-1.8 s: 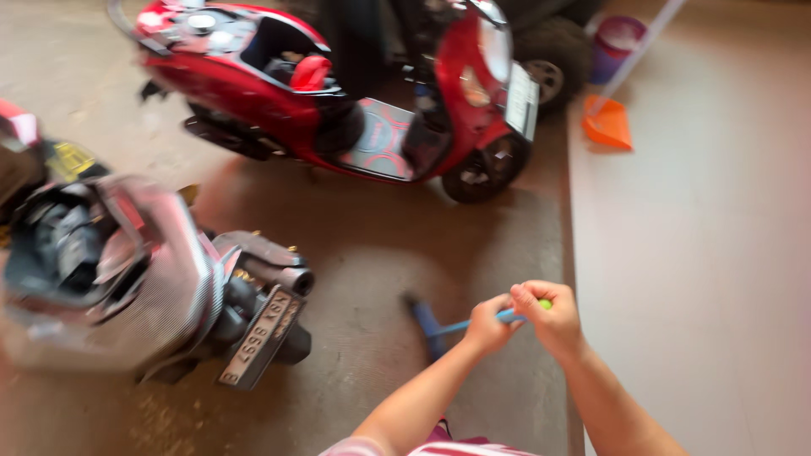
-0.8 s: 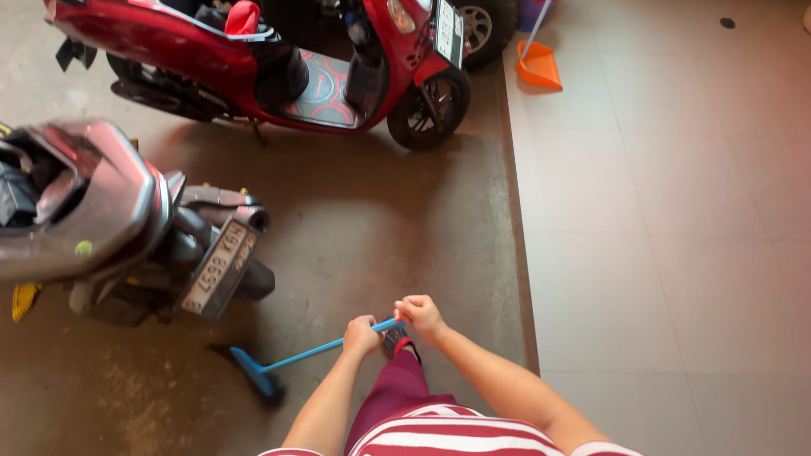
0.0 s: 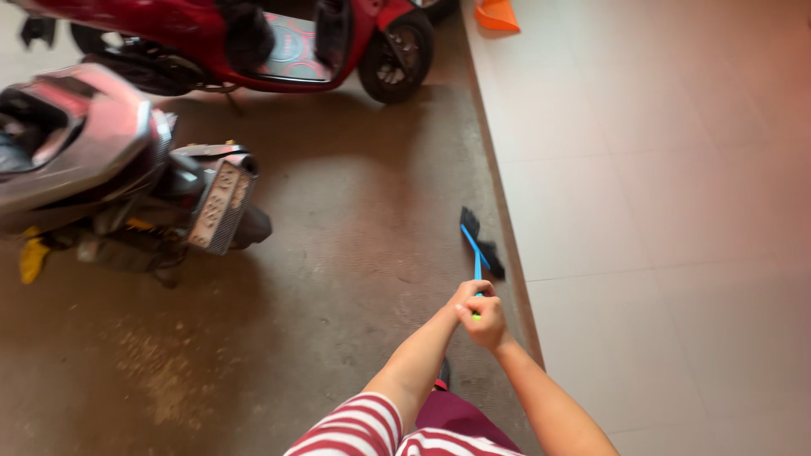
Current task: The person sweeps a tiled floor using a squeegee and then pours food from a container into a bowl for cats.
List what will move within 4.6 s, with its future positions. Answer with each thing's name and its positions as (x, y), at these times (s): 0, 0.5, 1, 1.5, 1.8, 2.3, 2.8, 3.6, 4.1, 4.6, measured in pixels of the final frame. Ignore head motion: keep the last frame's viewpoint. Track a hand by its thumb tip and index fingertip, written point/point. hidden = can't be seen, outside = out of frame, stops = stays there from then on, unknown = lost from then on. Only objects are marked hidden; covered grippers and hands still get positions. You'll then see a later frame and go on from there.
blue broom with black bristles: (478, 262) (296, 373) (280, 416) (505, 449) outside outside outside outside outside outside
left hand: (489, 291)/(491, 290) (353, 345)/(350, 339) (394, 401)/(372, 397) outside outside outside outside outside outside (244, 442)/(239, 442)
right hand: (460, 304)/(469, 314) (329, 330)/(337, 350) (423, 383)/(411, 401) outside outside outside outside outside outside outside

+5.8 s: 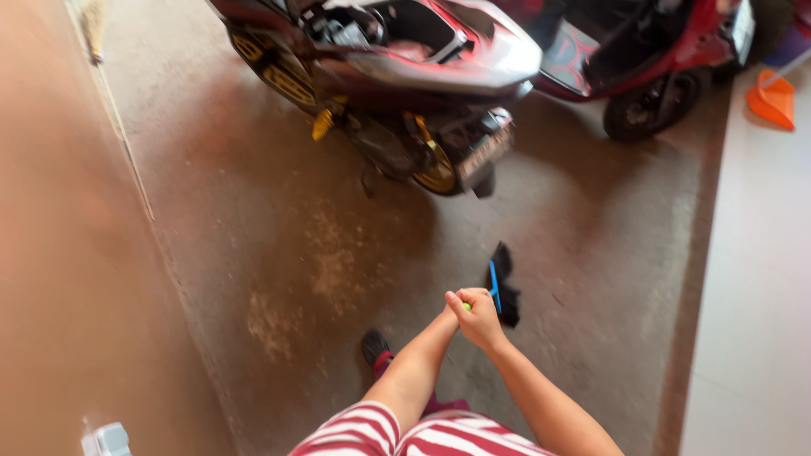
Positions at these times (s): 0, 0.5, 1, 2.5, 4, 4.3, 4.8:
blue broom with black bristles: (495, 290) (330, 212) (255, 196) (299, 201) (262, 301) (255, 350) (198, 196)
left hand: (495, 294)/(493, 290) (376, 223)/(377, 220) (322, 194)/(314, 201) (327, 167)/(327, 171) (278, 259)/(271, 266) (263, 293)/(257, 289) (249, 200)/(249, 203)
right hand: (447, 292)/(455, 303) (366, 201)/(371, 213) (306, 192)/(323, 205) (311, 136)/(328, 138) (259, 240)/(272, 248) (257, 285)/(260, 289) (225, 230)/(236, 218)

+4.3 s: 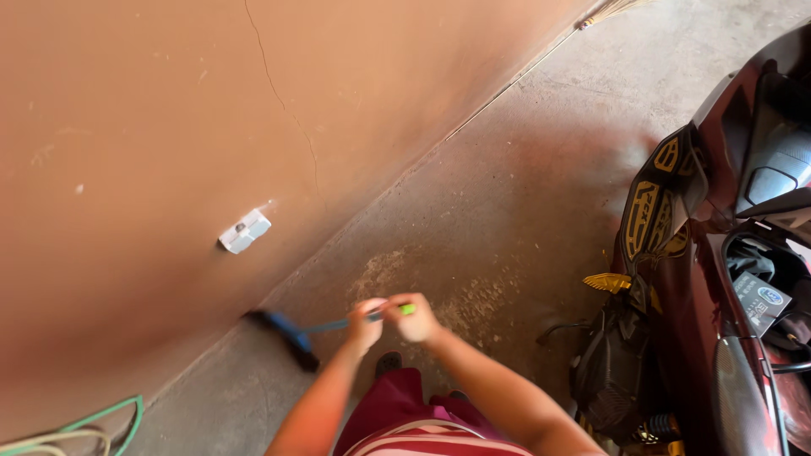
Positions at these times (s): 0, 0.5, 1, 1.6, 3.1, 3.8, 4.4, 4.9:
blue broom with black bristles: (324, 327) (457, 227) (321, 305) (492, 174) (572, 183) (605, 149) (592, 172) (630, 100)
left hand: (383, 304)/(385, 297) (471, 263)/(468, 263) (375, 277)/(374, 278) (514, 204)/(511, 205) (607, 208)/(610, 206) (608, 195)/(601, 192) (657, 195)/(654, 203) (630, 150)/(630, 149)
right hand: (385, 310)/(381, 314) (424, 282)/(440, 290) (369, 257)/(375, 269) (494, 202)/(498, 206) (674, 160)/(673, 181) (597, 188)/(604, 194) (706, 126)/(694, 146) (644, 99)/(643, 117)

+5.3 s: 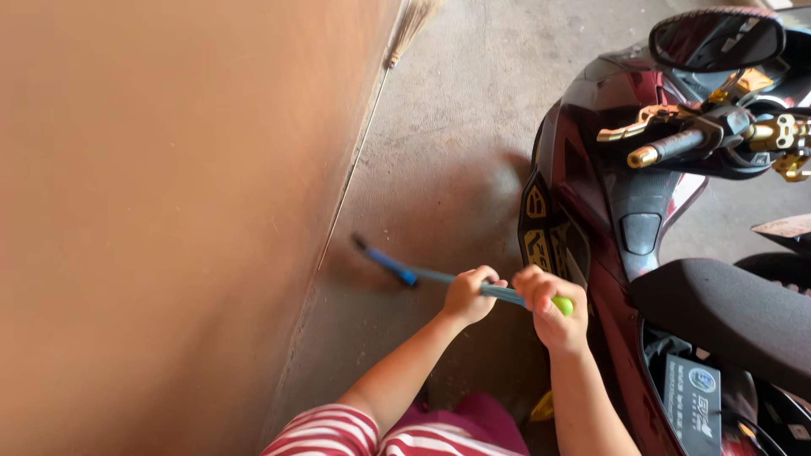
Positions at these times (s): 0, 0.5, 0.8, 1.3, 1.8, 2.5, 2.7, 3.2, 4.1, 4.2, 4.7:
blue broom with black bristles: (433, 276) (392, 292) (450, 204) (394, 255) (451, 171) (430, 181) (445, 172) (481, 308) (455, 238) (448, 199) (432, 127)
left hand: (507, 283)/(494, 284) (443, 275)/(445, 271) (476, 225)/(478, 222) (436, 244)/(430, 239) (485, 197)/(486, 190) (469, 212)/(472, 208) (469, 208)/(471, 210) (512, 400)/(520, 388) (478, 283)/(482, 280) (461, 246)/(460, 247) (473, 177)/(462, 174)
right hand: (536, 300)/(534, 310) (448, 256)/(454, 272) (457, 240)/(471, 249) (453, 219)/(461, 235) (490, 193)/(495, 206) (449, 184)/(459, 196) (438, 208)/(448, 215) (564, 424)/(543, 430) (496, 274)/(480, 281) (466, 244)/(454, 250) (498, 129)/(490, 152)

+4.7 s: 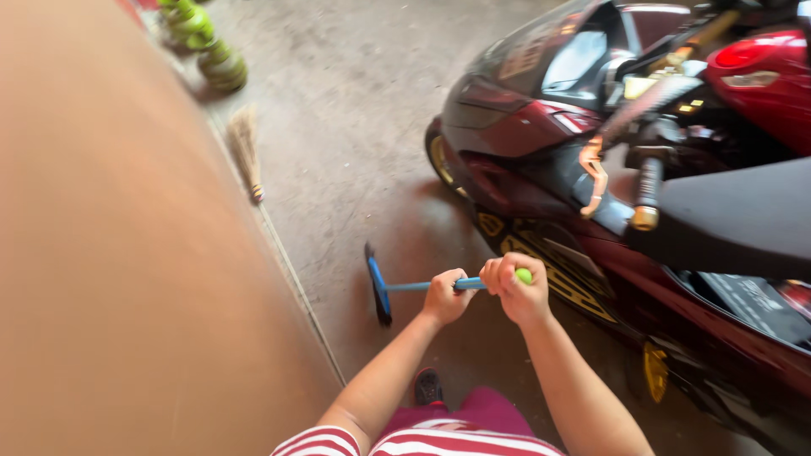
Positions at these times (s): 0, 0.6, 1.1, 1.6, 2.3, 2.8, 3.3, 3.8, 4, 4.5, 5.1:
blue broom with black bristles: (412, 286) (371, 293) (373, 195) (375, 207) (405, 239) (404, 145) (407, 191) (377, 116) (333, 110) (317, 129) (281, 113)
left hand: (472, 285)/(459, 289) (410, 262)/(408, 257) (419, 192)/(416, 187) (410, 207)/(410, 200) (452, 193)/(453, 193) (438, 171)/(435, 175) (447, 181)/(446, 178) (399, 148)/(401, 144) (374, 138)/(373, 135) (358, 139)/(360, 134) (326, 123)/(327, 117)
right hand: (499, 270)/(503, 287) (385, 241)/(399, 257) (422, 176)/(441, 191) (398, 204)/(415, 211) (432, 136)/(444, 149) (427, 174)/(442, 179) (439, 135)/(449, 154) (364, 154)/(377, 156) (350, 105)/(366, 115) (336, 112)/(340, 123) (314, 86)/(316, 96)

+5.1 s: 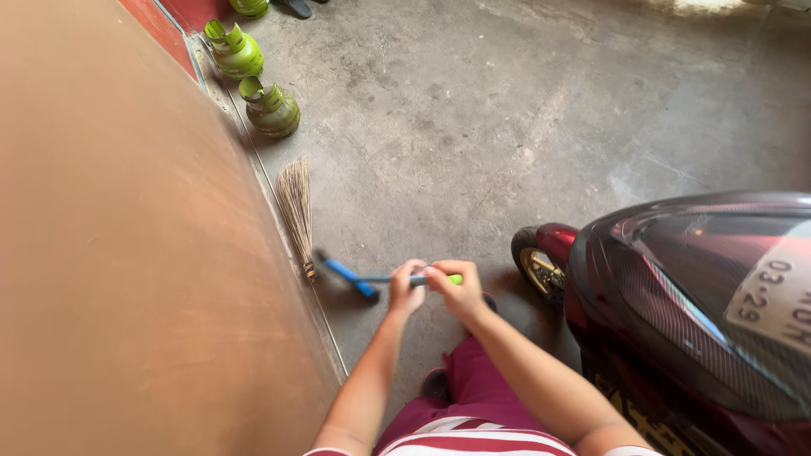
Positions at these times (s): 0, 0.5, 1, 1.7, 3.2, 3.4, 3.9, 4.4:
blue broom with black bristles: (375, 280) (451, 183) (477, 181) (535, 136) (367, 142) (349, 166) (435, 87) (329, 123)
left hand: (422, 273)/(423, 267) (483, 207)/(485, 199) (528, 184)/(525, 178) (538, 169)/(541, 171) (411, 146)/(407, 148) (400, 169)/(395, 170) (442, 131)/(439, 129) (367, 132)/(365, 132)
right hand: (430, 272)/(431, 284) (479, 200)/(483, 212) (575, 130)/(573, 151) (529, 168)/(544, 178) (407, 100)/(409, 112) (396, 130)/(397, 138) (386, 129)/(402, 130) (355, 94)/(367, 107)

